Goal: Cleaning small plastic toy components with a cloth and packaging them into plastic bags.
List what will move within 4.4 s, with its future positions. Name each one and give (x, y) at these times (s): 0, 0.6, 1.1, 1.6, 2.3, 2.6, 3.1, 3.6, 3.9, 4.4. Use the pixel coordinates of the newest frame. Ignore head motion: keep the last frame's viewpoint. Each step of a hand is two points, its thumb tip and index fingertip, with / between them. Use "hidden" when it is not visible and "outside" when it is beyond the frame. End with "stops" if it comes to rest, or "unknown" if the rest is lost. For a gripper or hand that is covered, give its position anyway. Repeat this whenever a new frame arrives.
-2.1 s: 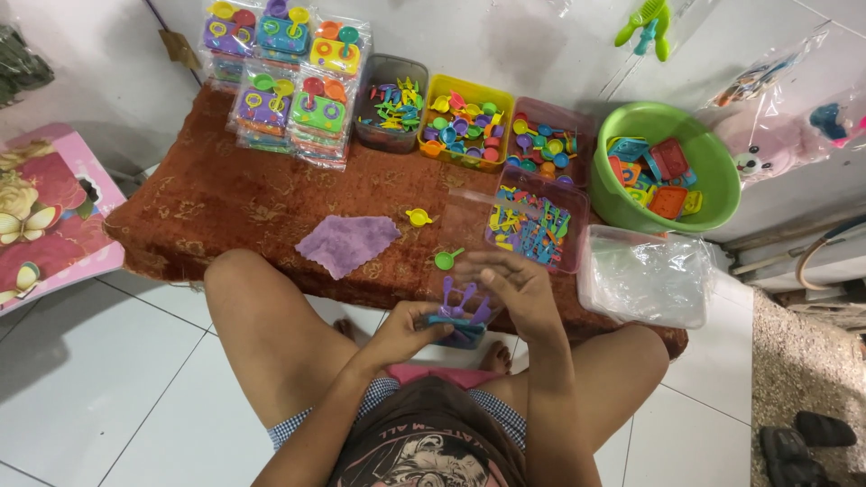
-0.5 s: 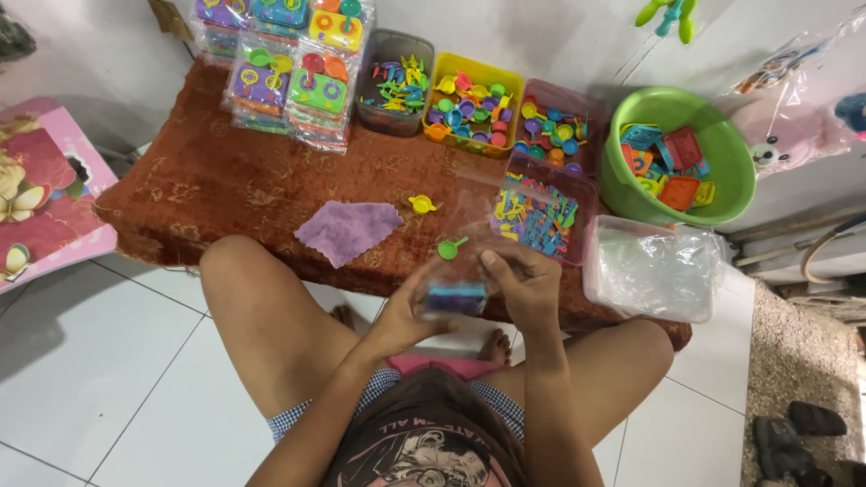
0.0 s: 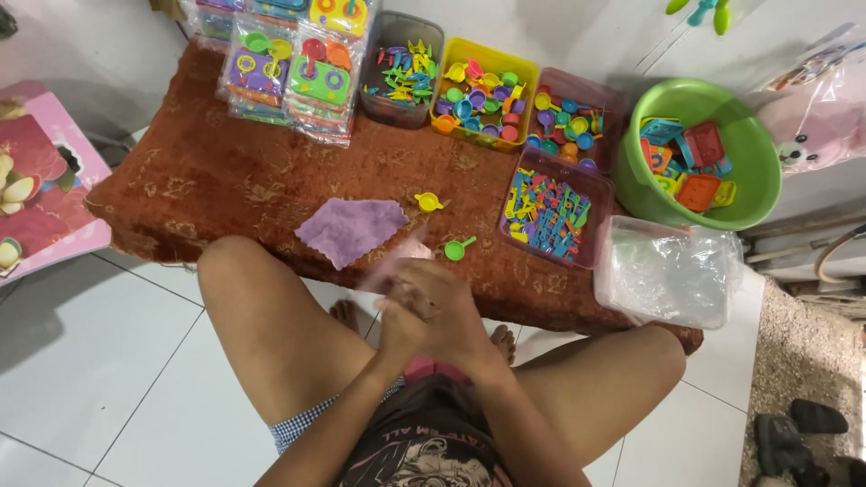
clear plastic bag with blue toy stove: (403, 271) (391, 261) (448, 285) (469, 299) (475, 305) (469, 314) (468, 306) (474, 297) (472, 289) (437, 266)
green toy frying pan: (456, 250) (449, 255) (483, 237) (514, 215) (506, 264) (489, 285) (465, 302) (470, 309) (459, 313) (434, 300)
left hand: (439, 301)/(420, 277) (407, 290)/(414, 300) (451, 328)/(466, 327) (466, 338)/(480, 340) (467, 339)/(482, 339) (466, 340)/(482, 313) (466, 342)/(482, 312) (464, 365)/(476, 336) (463, 356)/(472, 327) (448, 317)/(457, 287)
right hand: (384, 302)/(391, 271) (452, 255)/(452, 256) (491, 229)/(491, 228) (506, 240)/(520, 204) (510, 252)/(526, 241) (505, 260)/(509, 260) (472, 290)/(470, 271) (485, 281)/(484, 275) (469, 297)/(471, 283) (474, 299)/(478, 270)

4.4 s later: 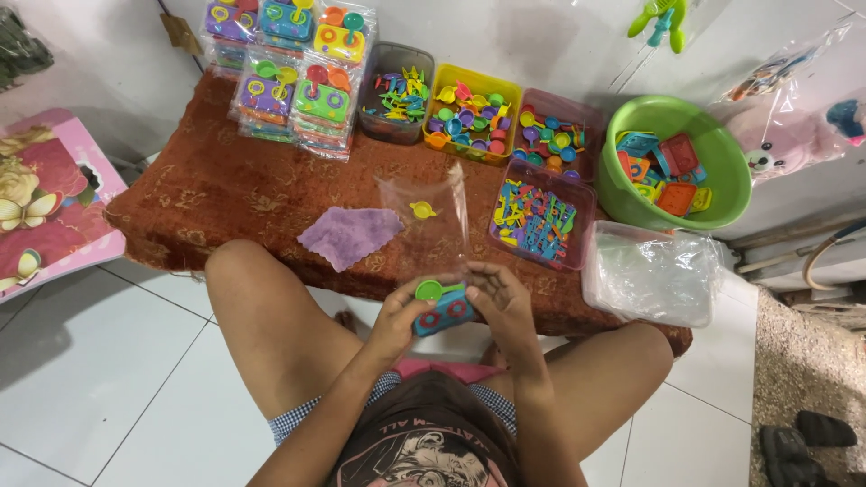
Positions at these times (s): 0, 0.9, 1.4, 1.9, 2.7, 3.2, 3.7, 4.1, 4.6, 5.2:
clear plastic bag with blue toy stove: (433, 260) (443, 242) (445, 271) (443, 288) (433, 276) (429, 281) stops
green toy frying pan: (430, 291) (441, 284) (441, 283) (437, 283) (433, 273) (429, 275) (422, 274) (426, 271) (432, 280) (439, 291)
left hand: (443, 304)/(451, 278) (427, 292)/(435, 276) (424, 290)/(432, 278) (419, 283)/(430, 284) (419, 279)/(424, 283) (412, 277)/(422, 279) (409, 279)/(416, 277) (415, 283)/(419, 277) (415, 280)/(424, 284) (414, 284)/(424, 286)
right hand: (468, 291)/(472, 265) (481, 276)/(475, 275) (474, 281)/(475, 269) (471, 284)/(469, 271) (463, 280)/(461, 266) (446, 287)/(448, 271) (437, 291)/(439, 272) (445, 285)/(441, 270) (437, 277)/(438, 268) (432, 268)/(435, 265)

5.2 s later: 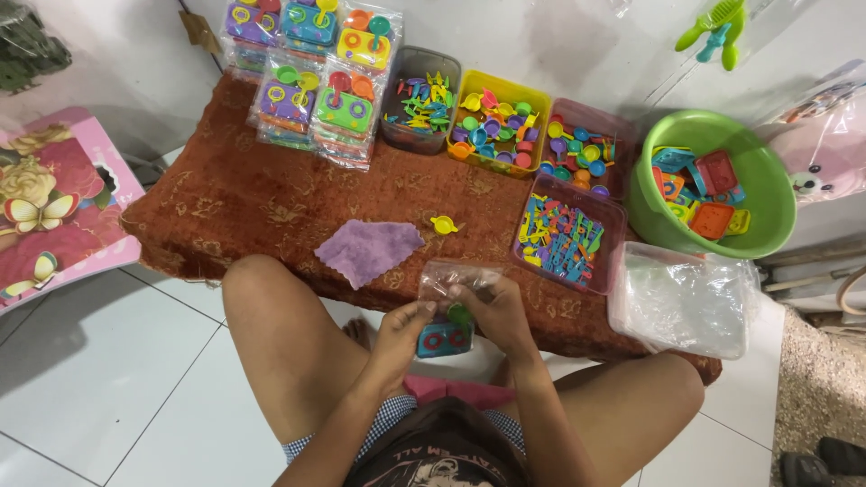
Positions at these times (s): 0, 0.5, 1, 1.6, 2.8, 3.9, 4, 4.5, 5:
clear plastic bag with blue toy stove: (448, 311) (435, 307) (421, 300) (447, 294) (473, 312) stops
green toy frying pan: (459, 315) (440, 302) (432, 298) (458, 297) (472, 340) (488, 334) stops
yellow toy pot: (444, 225) (444, 225) (442, 221) hidden (543, 256) (510, 288) (512, 289) (510, 291) (503, 296)
left hand: (432, 306)/(442, 308) (429, 301)/(429, 295) (403, 296)/(413, 281) (430, 293)/(438, 266) (476, 277)/(482, 268) (472, 287)/(483, 279) (470, 287)/(479, 280) (472, 283)/(481, 278) (474, 278)/(481, 275)
right hand: (452, 291)/(455, 288) (444, 325)/(449, 285) (444, 230)/(447, 223) (498, 271)/(470, 288) (519, 286)/(530, 254) (502, 299)/(504, 303) (507, 300)/(506, 305) (507, 302)/(507, 300) (514, 300)/(511, 302)

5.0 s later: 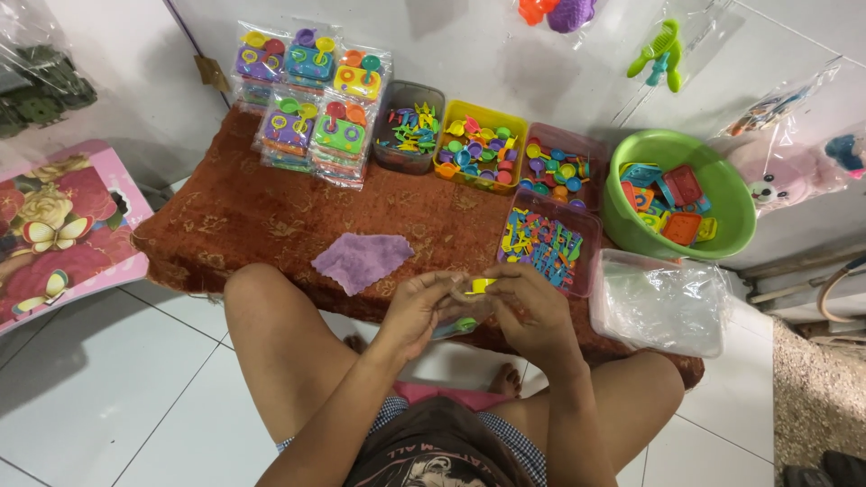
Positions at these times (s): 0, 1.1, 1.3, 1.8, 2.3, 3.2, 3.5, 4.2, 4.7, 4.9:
clear plastic bag with blue toy stove: (457, 311) (465, 298) (469, 299) (474, 281) (482, 267) (474, 287) (473, 289) (472, 260) (482, 257) (483, 263)
green toy frying pan: (465, 325) (471, 314) (475, 318) (483, 313) (493, 305) (485, 308) (484, 313) (480, 303) (486, 303) (492, 300)
yellow toy pot: (479, 285) (455, 309) (450, 314) (455, 313) (464, 298) (460, 303) (458, 306) (455, 295) (460, 295) (468, 291)
left hand: (457, 279)/(464, 277) (464, 333)/(464, 275) (466, 338)/(461, 317) (466, 332)/(464, 309) (464, 322)/(458, 294) (450, 290)/(458, 285) (454, 289)/(458, 282) (438, 278)/(437, 265) (450, 287)/(448, 267) (458, 292)/(452, 262)
right hand: (490, 293)/(487, 293) (494, 280)/(502, 276) (498, 272)/(509, 265) (483, 315)/(487, 298) (472, 314)/(488, 290) (498, 295)/(496, 288) (503, 294)/(503, 285) (501, 287)/(513, 281) (506, 295)/(510, 284) (507, 296)/(514, 284)

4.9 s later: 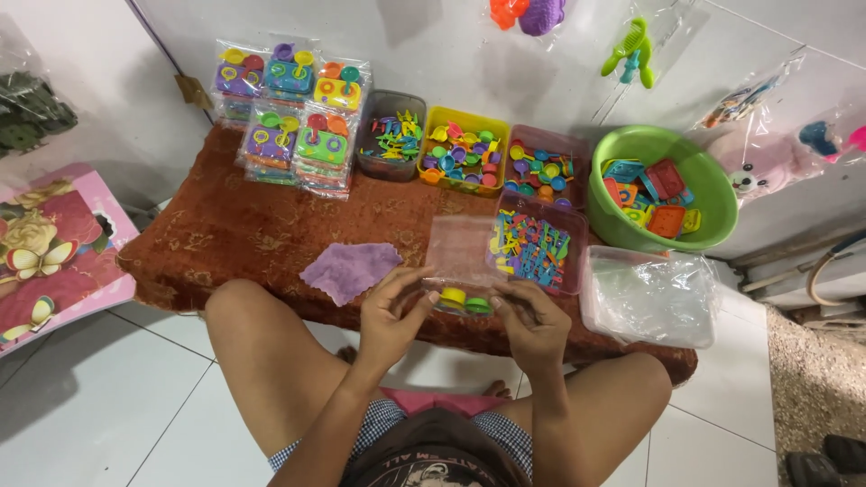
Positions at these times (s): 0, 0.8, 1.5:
clear plastic bag with blue toy stove: (465, 268) (464, 308) (461, 292)

